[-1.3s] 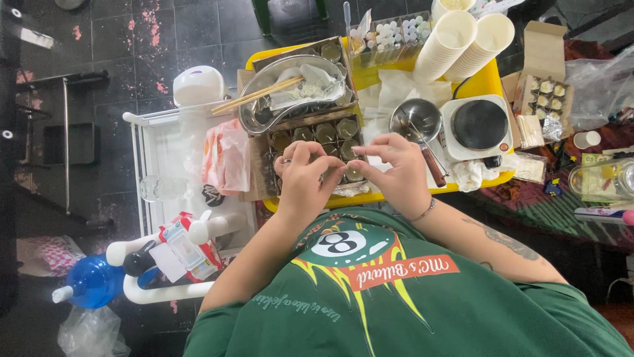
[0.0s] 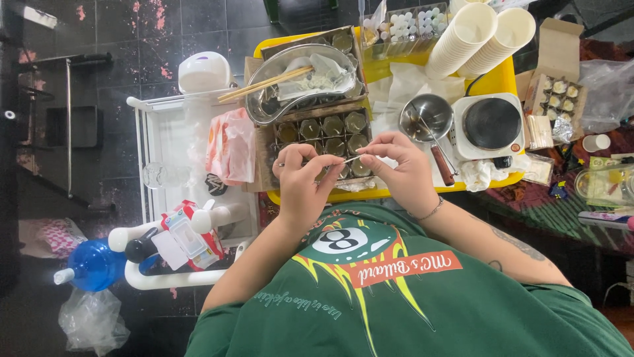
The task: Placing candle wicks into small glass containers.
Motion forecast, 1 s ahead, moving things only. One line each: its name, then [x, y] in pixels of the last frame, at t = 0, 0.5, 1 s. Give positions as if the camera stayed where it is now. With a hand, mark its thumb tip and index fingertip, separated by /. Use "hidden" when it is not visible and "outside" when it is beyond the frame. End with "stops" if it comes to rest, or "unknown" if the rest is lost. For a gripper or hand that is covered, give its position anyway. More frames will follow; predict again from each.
left hand: [341, 168]/[337, 162] [332, 174]/[329, 170] [302, 176]/[300, 178]
right hand: [363, 162]/[362, 153] [365, 158]/[350, 157] [383, 156]/[368, 157]

